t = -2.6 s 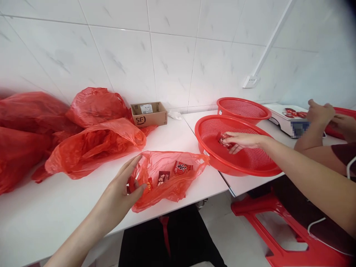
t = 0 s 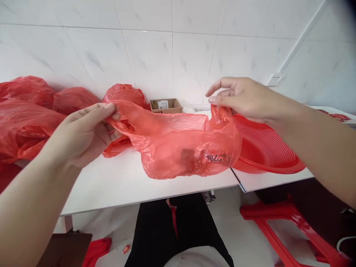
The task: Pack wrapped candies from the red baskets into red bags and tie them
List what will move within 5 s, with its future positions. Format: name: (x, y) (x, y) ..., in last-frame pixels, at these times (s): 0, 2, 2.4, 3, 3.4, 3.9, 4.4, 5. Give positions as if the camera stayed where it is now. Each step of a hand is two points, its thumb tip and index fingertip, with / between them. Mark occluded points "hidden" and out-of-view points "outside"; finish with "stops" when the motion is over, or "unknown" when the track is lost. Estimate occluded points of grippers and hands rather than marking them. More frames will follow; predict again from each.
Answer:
red plastic bag: (184, 147) (160, 148) (156, 142) (152, 155) (152, 149) (171, 133) (161, 165) (163, 159)
left hand: (112, 102)/(114, 114) (150, 153)/(140, 165) (133, 149)/(128, 157) (141, 133)/(139, 139) (132, 128)/(134, 132) (111, 103)/(116, 110) (169, 123)/(161, 123) (166, 124)/(168, 134)
right hand: (218, 90)/(215, 88) (171, 155)/(174, 142) (181, 143)/(177, 129) (171, 138)/(174, 127) (163, 116)/(162, 114) (193, 68)/(197, 72) (157, 89)/(161, 95) (166, 119)/(164, 115)

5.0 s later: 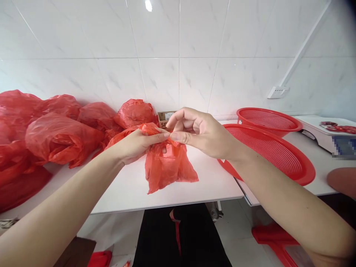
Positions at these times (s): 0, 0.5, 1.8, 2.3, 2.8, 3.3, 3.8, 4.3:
red plastic bag: (168, 163) (172, 173) (172, 180) (172, 180) (171, 175) (175, 177) (174, 177) (174, 181)
left hand: (172, 134)/(173, 143) (162, 140)/(168, 138) (157, 167)/(159, 168) (159, 172)/(161, 174) (156, 166)/(161, 166) (163, 169)/(167, 166) (158, 176)/(161, 175) (159, 194)/(163, 194)
right hand: (172, 130)/(170, 128) (169, 141)/(163, 142) (186, 155)/(184, 157) (185, 160)/(184, 163) (186, 154)/(185, 158) (181, 154)/(179, 157) (189, 153)/(187, 157) (188, 154)/(185, 158)

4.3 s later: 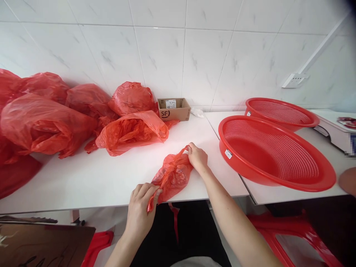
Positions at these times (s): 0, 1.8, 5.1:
red plastic basket: (274, 154) (274, 154) (287, 113)
red plastic basket: (281, 114) (281, 114) (301, 62)
right hand: (190, 148)/(187, 151) (178, 171)/(177, 164) (309, 103)/(314, 99)

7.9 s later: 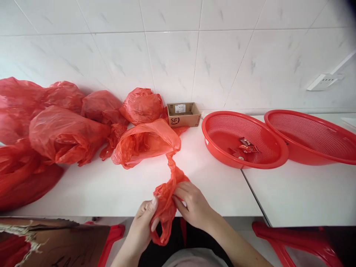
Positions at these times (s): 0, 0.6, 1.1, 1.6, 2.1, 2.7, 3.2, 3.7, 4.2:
red plastic bag: (167, 200) (177, 184) (191, 180) (194, 192) (189, 190) (190, 188) (196, 195) (205, 194) (201, 192)
red candy with round white label: (240, 157) (240, 157) (240, 157) (240, 157) (240, 157) (240, 157) (245, 132) (191, 195) (191, 195)
red-gold and dark candy packets: (245, 145) (245, 145) (245, 145) (245, 145) (245, 145) hidden hidden hidden (231, 148)
left hand: (158, 198)/(146, 229) (142, 189)/(126, 181) (155, 188)/(164, 175) (168, 187)/(170, 185) (158, 186)/(160, 175) (160, 197)/(167, 188) (167, 192)/(167, 178) (173, 190)/(170, 171) (171, 196)/(166, 175)
right hand: (175, 197)/(171, 201) (200, 189)/(202, 188) (209, 186)/(209, 196) (215, 195)/(204, 187) (221, 213)/(202, 181) (239, 151)/(234, 142) (236, 134)/(235, 136) (219, 143)/(215, 140) (229, 156)/(227, 151)

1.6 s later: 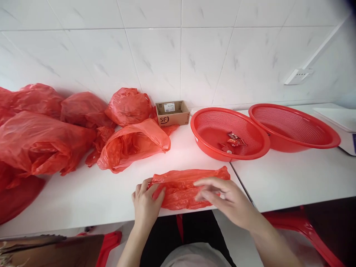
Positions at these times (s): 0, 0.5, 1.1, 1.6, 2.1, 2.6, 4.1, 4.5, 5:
red plastic bag: (186, 189) (181, 188) (182, 186) (188, 192) (196, 190) (192, 189) (191, 182) stops
red candy with round white label: (229, 151) (229, 151) (229, 151) (229, 127) (182, 193) stops
red-gold and dark candy packets: (233, 139) (233, 139) hidden hidden hidden (220, 143) (202, 182) stops
red candy packet with lettering: (239, 142) (239, 142) (239, 142) (239, 142) (239, 142) (239, 142) (239, 142) (234, 139) (210, 149)
left hand: (160, 188)/(162, 185) (150, 187)/(153, 176) (152, 198)/(158, 189) (159, 192)/(159, 179) (165, 190)/(161, 171) (163, 196)/(157, 176) (167, 191)/(161, 174) (165, 192)/(162, 177) (163, 192)/(159, 176)
right hand: (204, 190)/(194, 183) (213, 206)/(194, 178) (227, 145)/(222, 137) (222, 130)/(222, 131) (206, 139)/(203, 136) (219, 151)/(216, 146) (228, 136)/(226, 127) (234, 146)/(233, 145) (210, 150)/(199, 145)

